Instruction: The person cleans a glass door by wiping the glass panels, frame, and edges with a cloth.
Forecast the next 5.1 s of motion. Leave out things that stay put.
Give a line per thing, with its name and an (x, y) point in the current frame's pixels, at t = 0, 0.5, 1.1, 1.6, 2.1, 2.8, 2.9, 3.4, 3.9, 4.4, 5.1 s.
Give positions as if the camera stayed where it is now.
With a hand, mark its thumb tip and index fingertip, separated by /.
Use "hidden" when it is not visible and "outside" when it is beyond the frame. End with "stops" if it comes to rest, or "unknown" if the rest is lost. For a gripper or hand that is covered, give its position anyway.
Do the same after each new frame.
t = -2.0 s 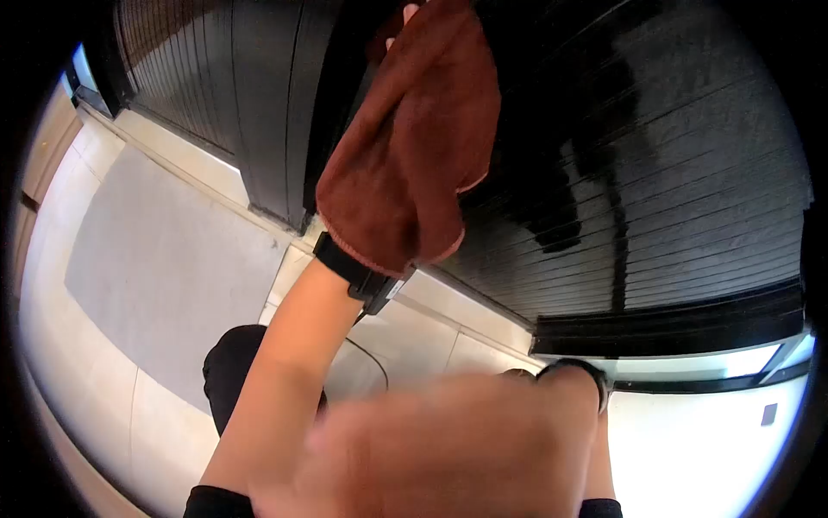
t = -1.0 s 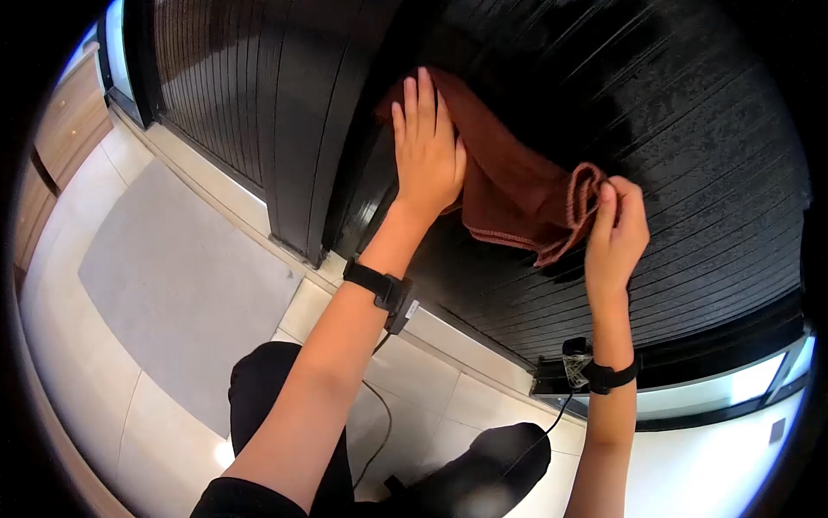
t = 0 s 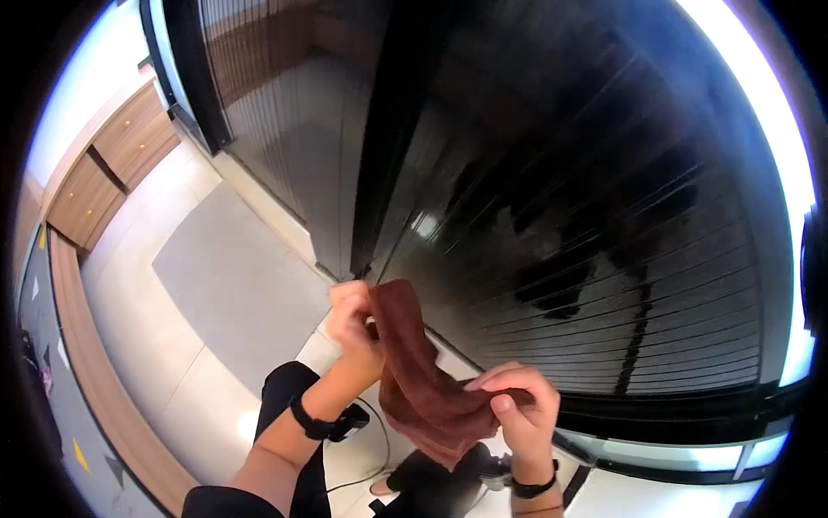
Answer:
brown cleaning cloth: (424, 388) outside hidden hidden hidden hidden hidden hidden hidden hidden hidden
left hand: (394, 301)/(380, 297) (173, 448)/(114, 413) unknown
right hand: (487, 400)/(485, 384) outside unknown

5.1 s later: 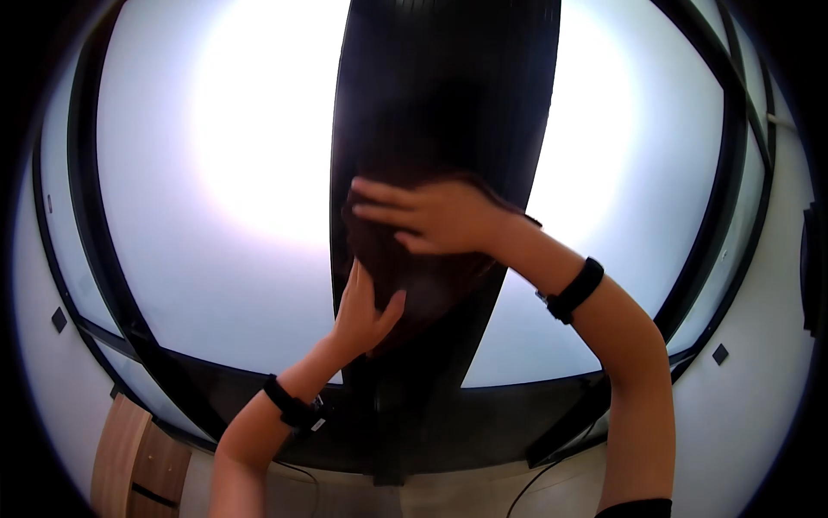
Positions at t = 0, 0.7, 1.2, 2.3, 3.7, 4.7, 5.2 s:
brown cleaning cloth: (424, 263) (433, 218) (456, 159) (440, 268) (442, 252) (419, 300) (433, 255)
left hand: (400, 291)/(370, 236) (417, 265)/(401, 217) (428, 158)/(431, 105) (408, 270)/(427, 237) (419, 260)/(466, 233) (414, 312)/(449, 294) (413, 285)/(406, 242)
right hand: (403, 228)/(360, 206) (448, 198)/(412, 158) (500, 103)/(470, 61) (471, 272)/(485, 234) (460, 298)/(488, 261) (446, 336)/(468, 307) (441, 268)/(467, 217)

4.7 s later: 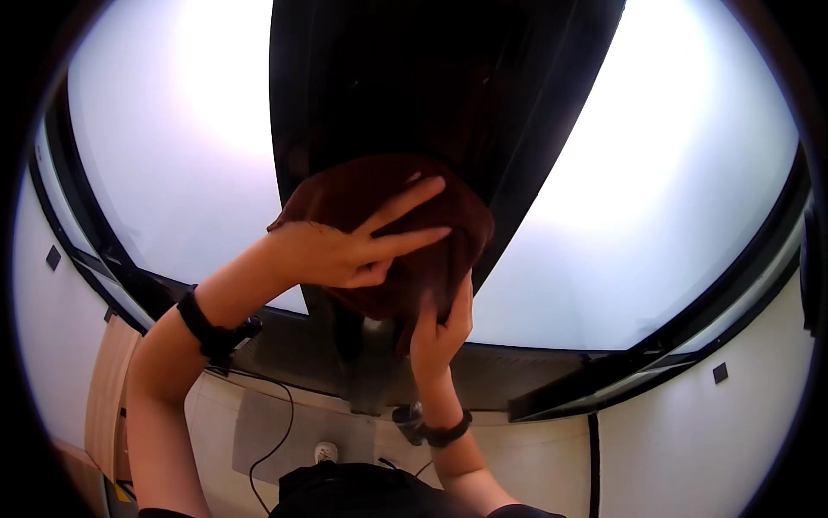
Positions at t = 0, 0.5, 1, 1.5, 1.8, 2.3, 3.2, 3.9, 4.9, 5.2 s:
brown cleaning cloth: (395, 233) (413, 169) (403, 160) (407, 149) (413, 180) (431, 225) (384, 261) (384, 320) (384, 340) (388, 336)
left hand: (383, 250)/(436, 233) (379, 212)/(374, 146) (377, 216)/(361, 151) (383, 210)/(362, 138) (386, 223)/(374, 151) (407, 244)/(400, 184) (354, 265)/(344, 208) (367, 301)/(341, 268) (380, 341)/(380, 318) (389, 309)/(417, 292)
right hand: (428, 287)/(465, 253) (422, 191)/(475, 114) (412, 178)/(469, 79) (415, 179)/(493, 81) (431, 184)/(504, 78) (447, 233)/(509, 160) (427, 261)/(467, 222) (417, 321)/(442, 299) (405, 357)/(440, 349) (397, 355)/(437, 342)

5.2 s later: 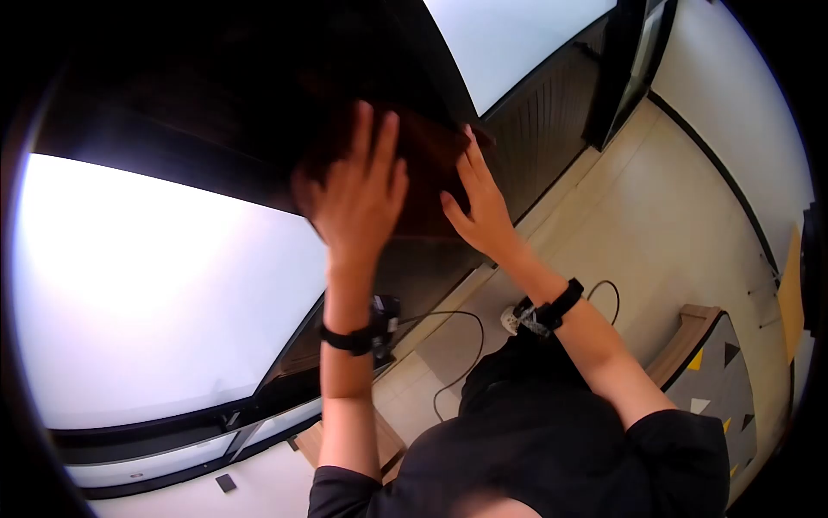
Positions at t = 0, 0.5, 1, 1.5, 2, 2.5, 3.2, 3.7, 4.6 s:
brown cleaning cloth: (411, 175) (423, 190) (371, 142) (383, 171) (339, 176) (354, 155) (391, 176) (425, 201) (378, 319)
left hand: (381, 155)/(374, 111) (405, 200)/(405, 172) (365, 163)/(320, 134) (356, 176)/(298, 164) (337, 198)/(295, 185) (350, 177)/(311, 175) (393, 188)/(364, 171) (424, 208)/(402, 195) (395, 335)/(388, 334)
right hand: (444, 181)/(457, 129) (467, 180)/(478, 146) (392, 162)/(407, 100) (399, 155)/(378, 112) (336, 209)/(281, 195) (345, 180)/(302, 134) (391, 167)/(403, 101) (454, 177)/(466, 139) (353, 315)/(345, 307)

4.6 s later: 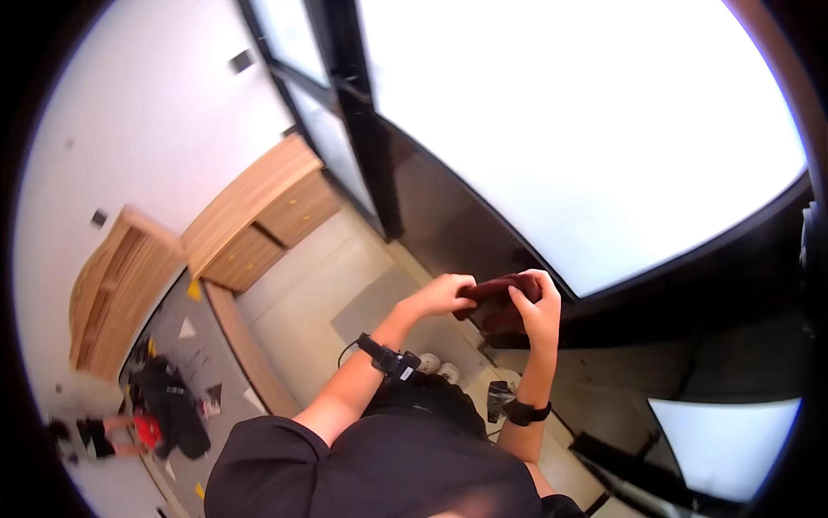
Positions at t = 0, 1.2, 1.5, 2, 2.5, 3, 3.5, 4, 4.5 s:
brown cleaning cloth: (498, 303) (317, 160) (289, 128) (296, 85) (308, 77) (328, 85) stops
left hand: (475, 310)/(473, 300) (291, 149)/(293, 152) (269, 118)/(272, 122) (275, 73)/(271, 72) (298, 56)/(303, 50) (321, 89)/(325, 75) (317, 93)/(320, 74) stops
right hand: (513, 287)/(520, 278) (336, 141)/(341, 148) (289, 113)/(292, 115) (313, 103)/(325, 103) (326, 95)/(329, 100) (338, 97)/(341, 87) (333, 101)/(335, 87) stops

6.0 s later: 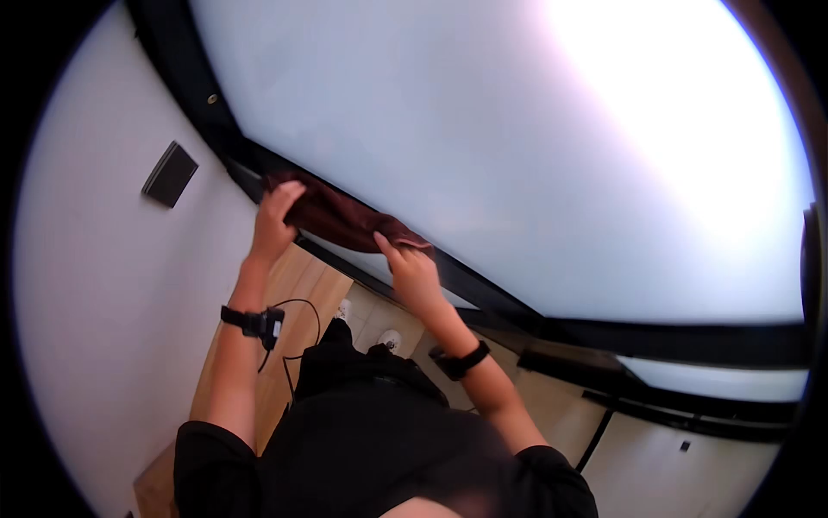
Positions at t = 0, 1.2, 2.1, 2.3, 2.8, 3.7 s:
brown cleaning cloth: (343, 218) (605, 363) (664, 353) (650, 340) (715, 352) (738, 349)
left hand: (293, 211)/(304, 184) (546, 290)/(579, 292) (607, 318)/(624, 316) (593, 356)/(619, 330) (638, 357)/(662, 337) (686, 355)/(713, 331)
right hand: (396, 260)/(379, 234) (642, 393)/(652, 389) (691, 338)/(736, 355) (673, 332)/(720, 352) (732, 333)/(762, 375) (731, 361)/(766, 373)

